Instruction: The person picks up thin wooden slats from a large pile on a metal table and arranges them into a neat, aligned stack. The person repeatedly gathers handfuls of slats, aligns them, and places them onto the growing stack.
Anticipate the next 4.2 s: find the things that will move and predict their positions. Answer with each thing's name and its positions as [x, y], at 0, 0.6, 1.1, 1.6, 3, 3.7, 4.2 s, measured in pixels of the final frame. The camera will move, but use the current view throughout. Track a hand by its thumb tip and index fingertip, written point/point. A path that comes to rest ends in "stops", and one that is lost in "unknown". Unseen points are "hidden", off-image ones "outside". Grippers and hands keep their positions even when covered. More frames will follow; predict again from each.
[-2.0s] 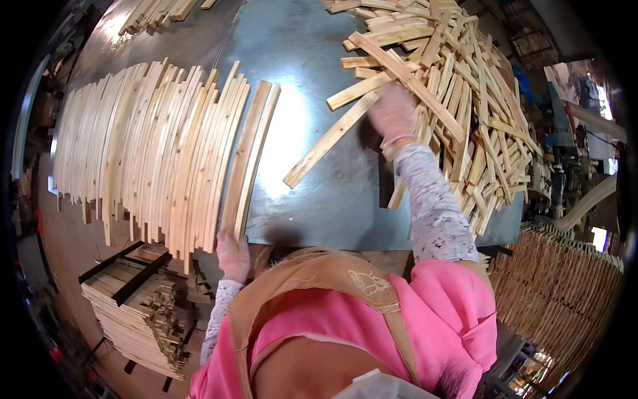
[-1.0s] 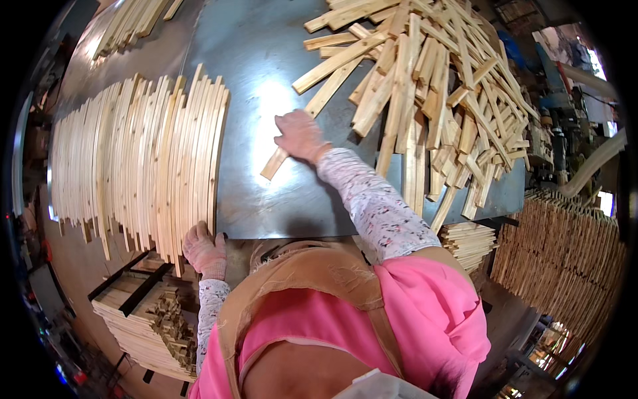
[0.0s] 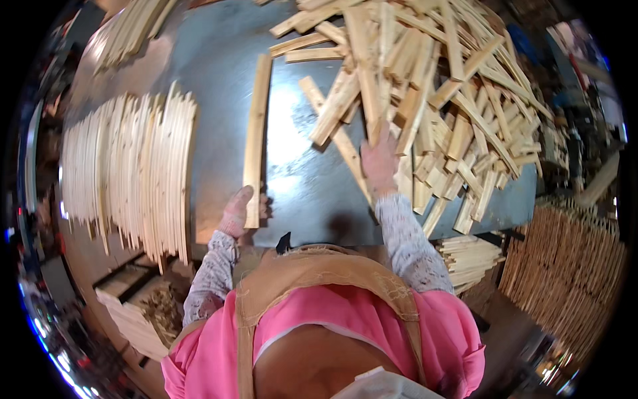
knotted wooden slat: [338, 138] [338, 138] [338, 138] [344, 142] [324, 107] [228, 153] [228, 151]
yellowish wooden slat: [256, 140] [207, 166] [195, 166] [195, 166] hidden hidden hidden
wooden slat: [367, 78] [229, 168] [199, 169] [199, 169] hidden hidden hidden
wide wooden slat: [337, 105] [337, 105] [337, 79] [259, 160] [203, 168] hidden hidden
pale wooden slat: hidden hidden hidden hidden [397, 95] [232, 126] [226, 144]
left hand: [251, 186]/[258, 186] [215, 225]/[206, 215] [212, 237]/[196, 220] [272, 168]/[263, 169] [302, 165]/[307, 174] [231, 228]/[216, 224] [227, 231]/[210, 218]
right hand: [368, 144]/[387, 125] [226, 209]/[235, 216] [326, 103]/[340, 95] [346, 170]/[363, 149] [314, 142]/[306, 120] [240, 153]/[244, 150] [327, 45]/[317, 23]

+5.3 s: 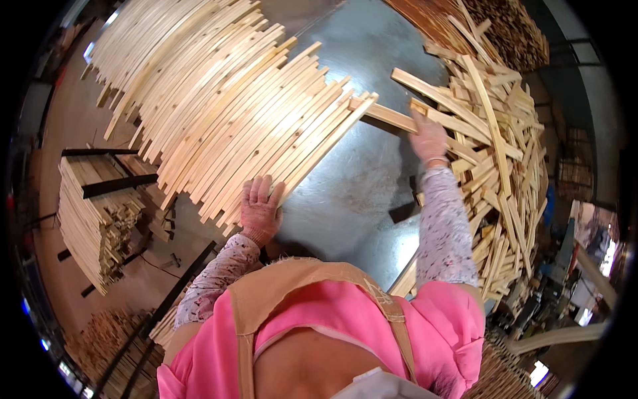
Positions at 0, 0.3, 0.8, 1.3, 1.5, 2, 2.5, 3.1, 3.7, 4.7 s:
long reddish wooden slat: [411, 126] [408, 152] [314, 175] hidden hidden hidden hidden hidden hidden hidden
bundle of aligned slats: [204, 95] [204, 95] [206, 102] [222, 132] [248, 136] [251, 128] [255, 124] [263, 48] [256, 99] [226, 108]
bundle of aligned slats: [289, 135] [289, 135] [272, 160] [312, 159] [346, 162] [341, 163] [353, 174] [353, 174] [353, 174] [357, 160]
left hand: [278, 210]/[283, 184] [286, 201]/[288, 177] [152, 141]/[136, 145] [167, 176]/[167, 171] [197, 209]/[200, 206] [214, 97]/[201, 88] [218, 96]/[206, 87] [206, 42]/[205, 17] [156, 63]/[183, 46] [292, 141]/[292, 114]
right hand: [413, 131]/[415, 111] [396, 139]/[407, 124] [314, 155]/[340, 142] [352, 145]/[362, 140] [378, 142]/[386, 143] [312, 63]/[333, 47] [298, 85]/[320, 73] [314, 33]/[350, 10] [307, 122]/[315, 108] [309, 150]/[317, 143]

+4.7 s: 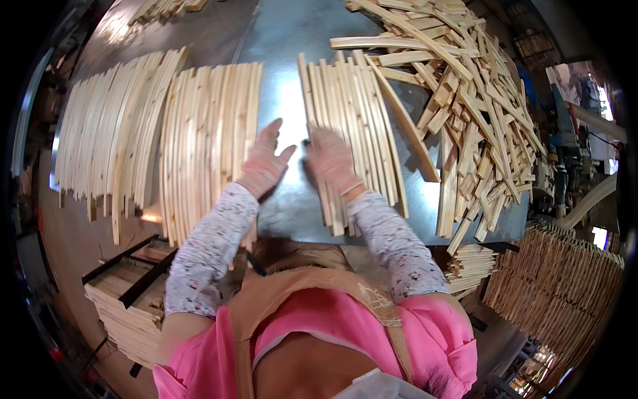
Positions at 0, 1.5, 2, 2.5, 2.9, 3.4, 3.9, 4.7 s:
bundle of aligned slats: [209, 145] [209, 145] [219, 153] stops
bundle of aligned slats: [354, 135] [323, 153] [294, 161] [297, 153] [295, 155] [286, 152] [274, 152] [255, 152]
left hand: [291, 146]/[277, 122] [275, 174]/[279, 156] [169, 203]/[165, 209] [127, 193]/[114, 193] [115, 195]/[109, 185] [135, 186]/[124, 172] stops
right hand: [310, 146]/[313, 137] [361, 178]/[360, 162] [337, 154]/[335, 149] [334, 157]/[341, 151] [324, 157]/[334, 147] [312, 146]/[336, 146] [309, 140]/[339, 122] [227, 71]/[241, 63]

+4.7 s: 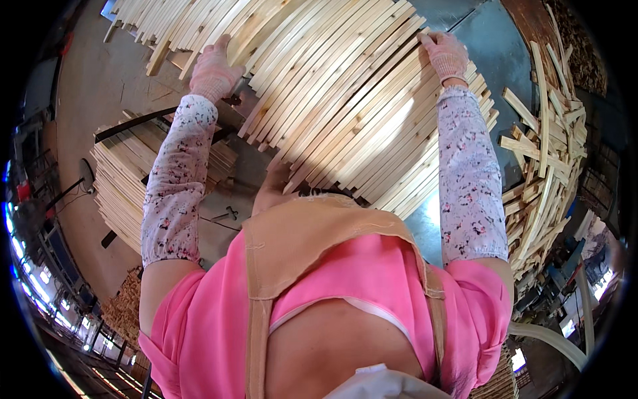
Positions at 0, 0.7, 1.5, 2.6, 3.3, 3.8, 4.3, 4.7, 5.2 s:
bundle of aligned slats: [404, 140] [404, 140] [404, 140] [404, 140] [404, 140] [404, 140] [413, 129] [420, 135] [422, 129]
long wooden slat: [364, 105] [408, 85] [289, 18] [293, 33] [115, 180] hidden hidden hidden hidden
left hand: [237, 67]/[223, 38] [252, 67]/[228, 51] [255, 60]/[239, 46] [277, 75]/[260, 57] [136, 193]/[128, 205] [194, 180]/[184, 166] [375, 125]/[348, 96] [374, 140]/[357, 106] [394, 139]/[378, 89]
right hand: [420, 35]/[430, 36] [421, 64]/[403, 61] [291, 43]/[287, 28] [312, 38]/[291, 20] [395, 95]/[408, 75] [464, 182]/[478, 188] [429, 167]/[443, 164] [440, 172]/[451, 161] [446, 173]/[462, 161]

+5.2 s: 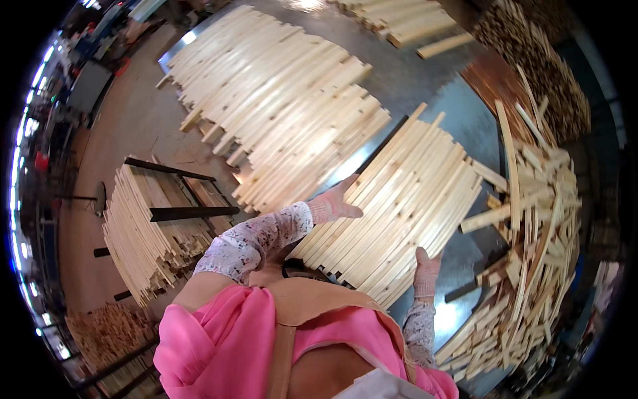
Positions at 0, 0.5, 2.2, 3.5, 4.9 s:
bundle of aligned slats: [309, 150] [309, 150] [320, 141] [260, 57] [229, 67]
bundle of aligned slats: [394, 209] [241, 58] hidden hidden hidden
left hand: [361, 215]/[353, 175] [217, 59]/[221, 43] [240, 177]/[236, 168] [231, 43]/[239, 28] [192, 40]/[192, 41]
right hand: [419, 250]/[437, 237] [274, 74]/[306, 70] [330, 191]/[352, 197] [287, 83]/[312, 77] [233, 88]/[253, 82]

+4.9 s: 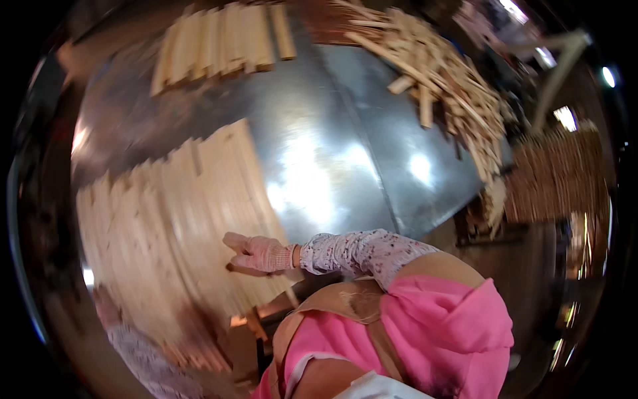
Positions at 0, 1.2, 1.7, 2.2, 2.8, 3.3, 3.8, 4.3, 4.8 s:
yellowish wooden slat: hidden [384, 99] [377, 84] [370, 104] [374, 141] [381, 159] [392, 194] [285, 232] hidden
pale wooden slat: hidden [415, 144] [372, 101] [365, 121] [374, 172] [385, 187] [395, 198] [291, 224] hidden
wooden slat: hidden hidden hidden hidden hidden [398, 157] [373, 183] [292, 206] hidden
tan wooden slat: hidden hidden hidden hidden hidden [414, 145] [422, 161] [365, 193] [397, 157]
left hand: [101, 278]/[99, 278] [414, 181]/[404, 176] [363, 136]/[351, 121] [368, 163]/[352, 153] [381, 194]/[366, 195] [386, 182]/[373, 186] [392, 200]/[386, 197] [320, 233]/[296, 226] [265, 261]/[237, 258]
right hand: [240, 256]/[235, 230] [393, 105]/[393, 93] [464, 108]/[469, 103] [460, 107]/[462, 106] [459, 115]/[460, 112] [416, 150]/[415, 137] [388, 184]/[381, 178] [393, 195]/[381, 180] [439, 179]/[443, 158]

